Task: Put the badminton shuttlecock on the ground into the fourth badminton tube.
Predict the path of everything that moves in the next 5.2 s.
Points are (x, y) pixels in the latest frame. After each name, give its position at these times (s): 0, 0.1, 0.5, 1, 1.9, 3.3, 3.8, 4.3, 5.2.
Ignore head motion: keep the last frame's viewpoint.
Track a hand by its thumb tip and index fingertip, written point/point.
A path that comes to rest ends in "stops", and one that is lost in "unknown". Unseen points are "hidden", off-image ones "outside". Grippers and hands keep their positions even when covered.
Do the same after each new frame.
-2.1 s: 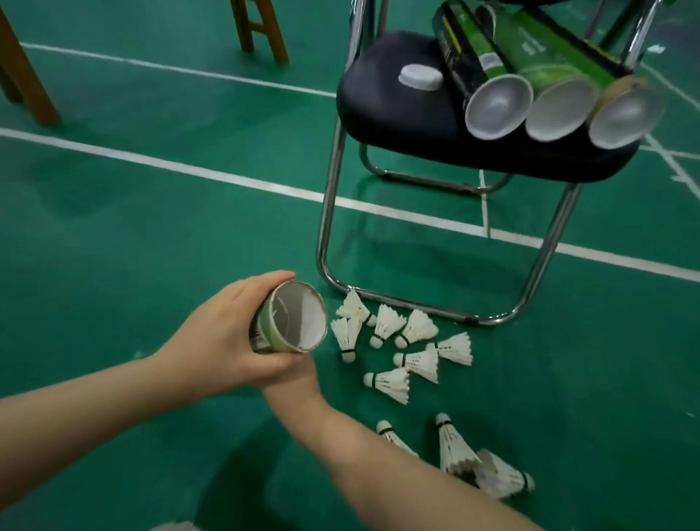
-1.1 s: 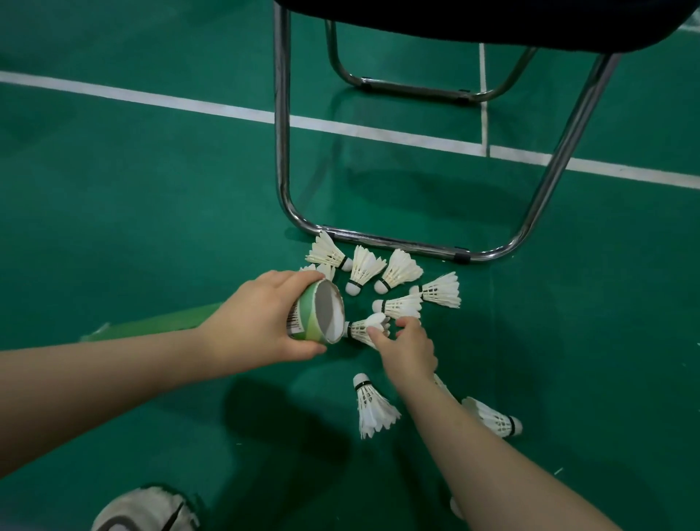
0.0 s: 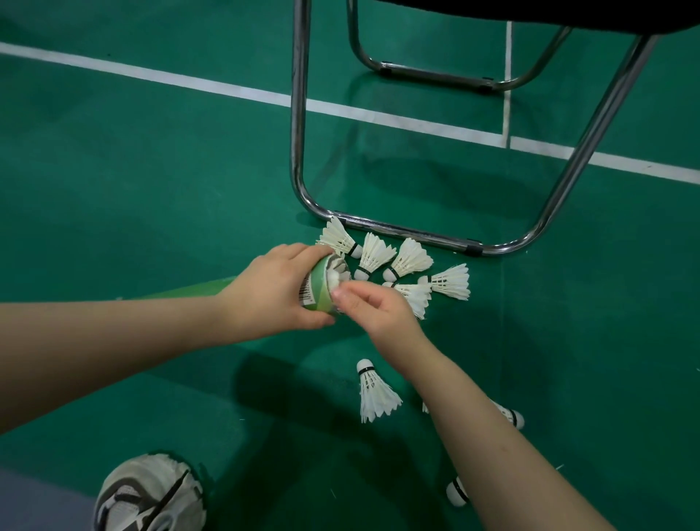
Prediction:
green badminton tube: (314, 287) (317, 289) (324, 304) (314, 285) (316, 288) (346, 272) (345, 273) (342, 275) (341, 282)
white feather shuttlecock: (411, 297) (411, 297) (411, 297) (408, 296) (339, 275) hidden hidden hidden hidden
white feather shuttlecock: (447, 282) (447, 282) (447, 282) (447, 282) (447, 282) (442, 269) (444, 255) (364, 265) hidden
left hand: (340, 318)/(332, 256) (340, 322)/(334, 259) (333, 330)/(332, 275) (336, 322)/(323, 255) (338, 319)/(326, 258) (366, 299)/(355, 238) (364, 301)/(353, 238) (361, 308)/(351, 242) (360, 310)/(351, 247)
right hand: (328, 293)/(321, 311) (314, 321)/(309, 314) (288, 343)/(299, 337) (417, 290)/(432, 295) (350, 281)/(334, 291) (445, 267)/(455, 259) (457, 253)/(451, 258) (364, 270)/(357, 283) (414, 253)/(422, 237)

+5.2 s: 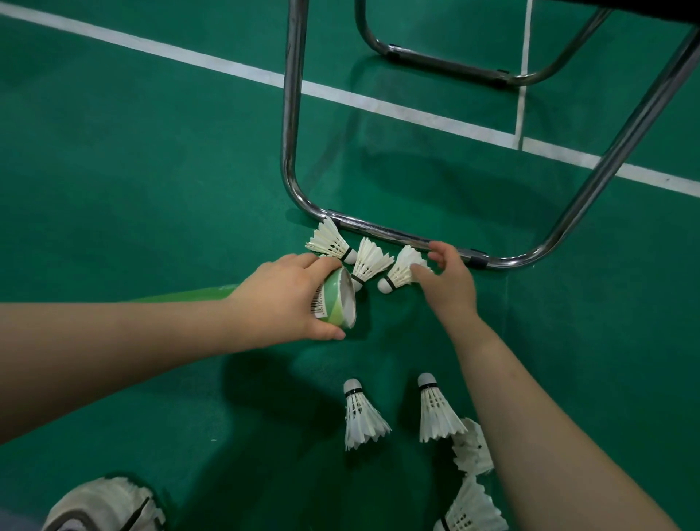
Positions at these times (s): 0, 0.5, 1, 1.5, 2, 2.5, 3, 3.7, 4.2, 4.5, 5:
green badminton tube: (330, 298) (329, 294) (319, 284) (322, 299) (300, 276) (300, 280) (292, 273) (281, 267) (264, 242) (264, 242) (265, 249)
white feather shuttlecock: (402, 269) (404, 264) (346, 269) hidden hidden hidden hidden hidden hidden hidden hidden
white feather shuttlecock: (370, 263) (370, 263) (370, 263) (370, 263) (367, 262) (364, 259) (324, 248) hidden hidden hidden hidden
white feather shuttlecock: hidden hidden hidden hidden hidden hidden hidden hidden (301, 281) (305, 292) (316, 234)
left hand: (349, 333)/(344, 257) (348, 327)/(341, 252) (341, 322)/(333, 243) (317, 309)/(336, 260) (322, 311)/(314, 232) (321, 312)/(313, 238) (317, 307)/(307, 233) (294, 303)/(291, 233) (287, 276)/(269, 204) (286, 279)/(270, 205) (290, 285)/(274, 210)
right hand: (413, 265)/(424, 246) (414, 271)/(419, 283) (347, 281)/(347, 291) (290, 336)/(281, 326) (376, 239)/(373, 240) (375, 247)/(375, 251) (338, 240)/(345, 244) (270, 317)/(275, 302) (307, 251)/(312, 235) (307, 280)/(313, 261) (340, 228)/(348, 232)

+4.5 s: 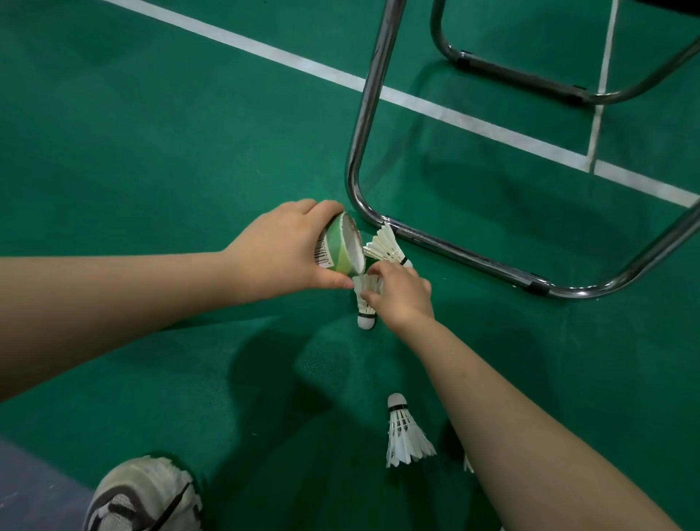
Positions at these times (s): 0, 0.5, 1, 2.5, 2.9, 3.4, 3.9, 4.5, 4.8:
green badminton tube: (336, 245) (336, 253) (336, 256) (327, 247) (328, 257) (375, 260) (416, 309) (407, 348) (397, 363)
white feather shuttlecock: (366, 300) (407, 248) (372, 249) hidden hidden hidden hidden hidden hidden
white feather shuttlecock: (387, 247) (387, 247) (387, 247) (396, 266) (408, 218) (404, 258) (454, 312) hidden hidden
left hand: (356, 286)/(344, 208) (358, 293)/(348, 213) (359, 298)/(345, 225) (350, 282)/(336, 208) (353, 297)/(341, 219) (406, 300)/(390, 229) (438, 354)/(429, 272) (429, 404)/(418, 315) (407, 417)/(415, 320)
right hand: (361, 286)/(367, 267) (410, 239)/(421, 245) (355, 252)/(354, 284) (393, 260)/(397, 260) (424, 226)/(435, 226) (402, 275)/(385, 280) (417, 350)/(410, 352) (405, 382)/(390, 373) (438, 377)/(441, 369)

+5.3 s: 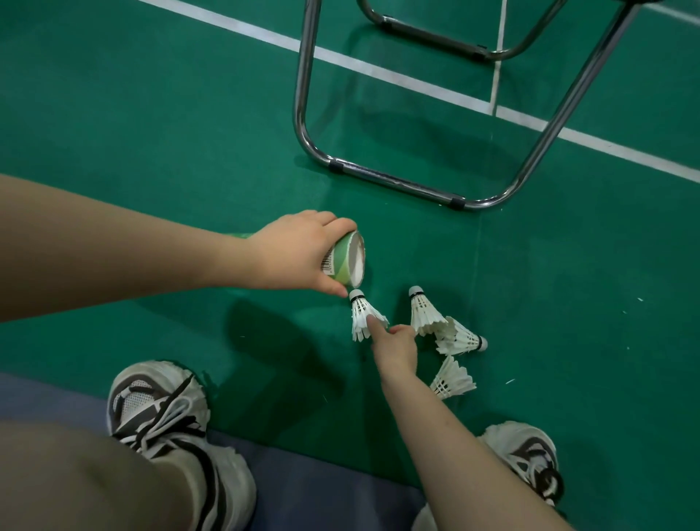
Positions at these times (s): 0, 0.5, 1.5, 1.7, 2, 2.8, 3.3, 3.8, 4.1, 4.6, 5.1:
green badminton tube: (341, 258) (338, 259) (363, 269) (371, 290) (374, 277) (377, 262) (370, 258) (374, 287) (391, 265) (398, 276) (400, 266)
white feather shuttlecock: (365, 315) (371, 301) (381, 259) hidden hidden hidden hidden hidden hidden hidden hidden
white feather shuttlecock: (425, 312) (425, 312) (425, 312) (425, 312) (425, 312) (440, 267) (394, 257) hidden hidden hidden hidden
white feather shuttlecock: (459, 338) (459, 338) (459, 338) (459, 338) (459, 338) (459, 338) (459, 338) (459, 338) (459, 338) (460, 330) (477, 264)
left hand: (348, 294)/(352, 225) (345, 293)/(350, 225) (370, 302)/(382, 236) (367, 318)/(392, 259) (382, 308)/(391, 243) (386, 293)/(392, 233) (377, 286)/(385, 230) (370, 309)/(394, 256) (398, 297)/(407, 232) (407, 306)/(415, 246) (410, 296)/(417, 236)
right hand: (373, 315)/(385, 331) (372, 306)/(370, 310) (358, 313)/(358, 300) (356, 331)/(365, 314) (413, 295)/(416, 282) (441, 285)/(441, 267) (370, 282)/(365, 264) (342, 323)/(352, 301) (402, 297)/(400, 278) (450, 342)/(466, 303) (450, 274)/(491, 245)

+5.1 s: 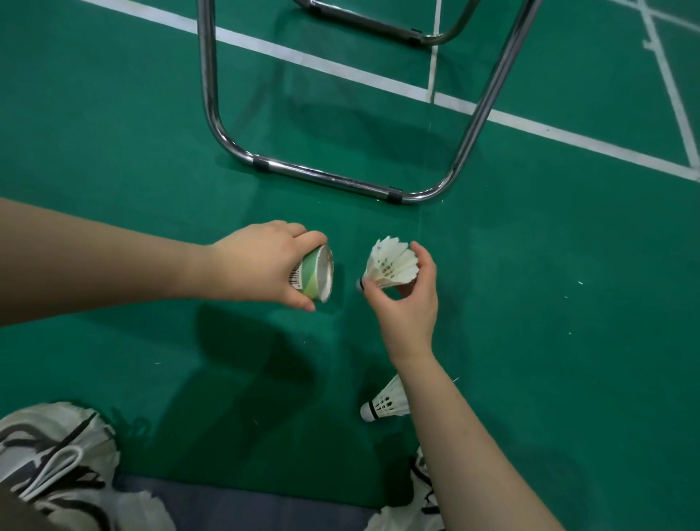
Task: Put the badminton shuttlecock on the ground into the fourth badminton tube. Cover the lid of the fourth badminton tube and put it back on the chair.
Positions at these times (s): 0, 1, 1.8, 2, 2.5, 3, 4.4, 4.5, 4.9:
green badminton tube: (310, 273) (294, 272) (320, 333) (321, 329) (320, 296) (316, 282) (105, 21) outside outside
white feather shuttlecock: (388, 265) (303, 262) hidden hidden hidden hidden hidden hidden hidden
white feather shuttlecock: (386, 402) (386, 402) (386, 402) (386, 402) (406, 311) (340, 283) hidden hidden hidden
left hand: (320, 306)/(329, 237) (302, 310)/(313, 238) (327, 372)/(352, 290) (328, 370)/(353, 287) (333, 338)/(347, 257) (327, 319)/(337, 249) outside outside outside
right hand: (365, 277)/(407, 242) (270, 320)/(281, 304) (377, 356)/(403, 336) (381, 377)/(418, 357) (427, 304)/(419, 319) (299, 327)/(296, 308) outside outside outside

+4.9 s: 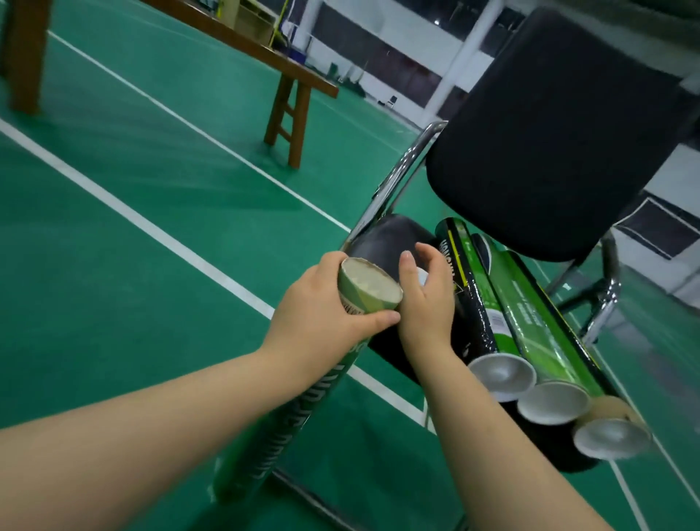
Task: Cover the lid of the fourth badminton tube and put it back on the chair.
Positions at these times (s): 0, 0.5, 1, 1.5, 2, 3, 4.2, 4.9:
green badminton tube: (323, 378) (310, 388) (293, 460) outside outside outside outside hidden
white plastic tube lid: (421, 277) (395, 271) (401, 323) (416, 460) (364, 513) outside outside hidden
left hand: (403, 314)/(362, 265) (385, 323)/(345, 273) (392, 382)/(355, 315) (412, 509)/(390, 431) outside/(380, 487) (375, 499)/(399, 500) outside unknown
right hand: (402, 252)/(411, 243) (387, 262)/(394, 262) (397, 293)/(400, 286) (386, 429)/(433, 422) (382, 488)/(404, 493) outside/(412, 486) outside unknown

